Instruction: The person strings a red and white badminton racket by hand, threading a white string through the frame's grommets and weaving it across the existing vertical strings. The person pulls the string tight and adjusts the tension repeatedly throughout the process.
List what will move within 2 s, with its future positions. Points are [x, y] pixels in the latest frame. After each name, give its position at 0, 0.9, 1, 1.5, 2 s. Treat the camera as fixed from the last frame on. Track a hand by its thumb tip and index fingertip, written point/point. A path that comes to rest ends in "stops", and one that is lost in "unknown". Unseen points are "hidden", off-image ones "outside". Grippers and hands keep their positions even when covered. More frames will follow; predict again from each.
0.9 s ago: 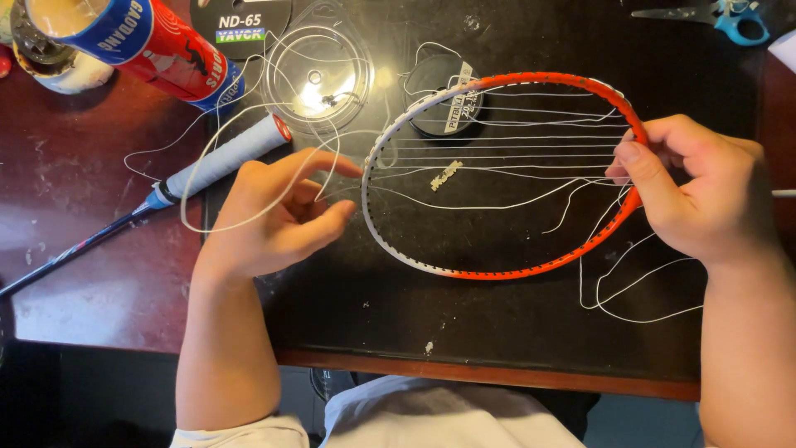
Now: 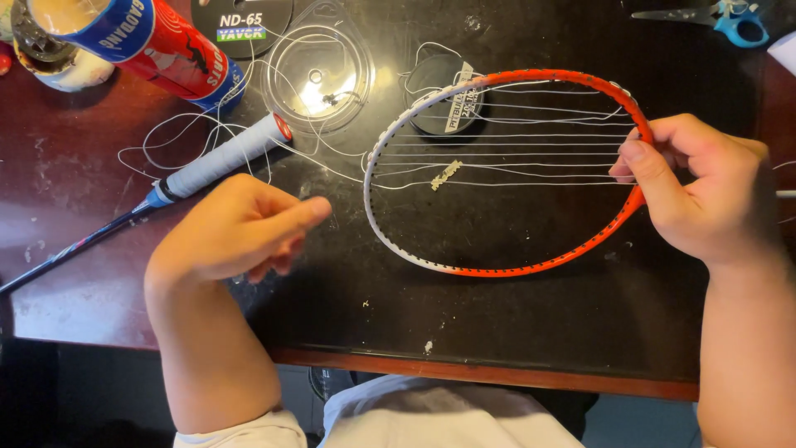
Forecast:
left hand: [310, 199]/[281, 240] [254, 142]/[244, 120] [319, 177]/[314, 133] [320, 169]/[318, 172] [315, 175]/[262, 93]

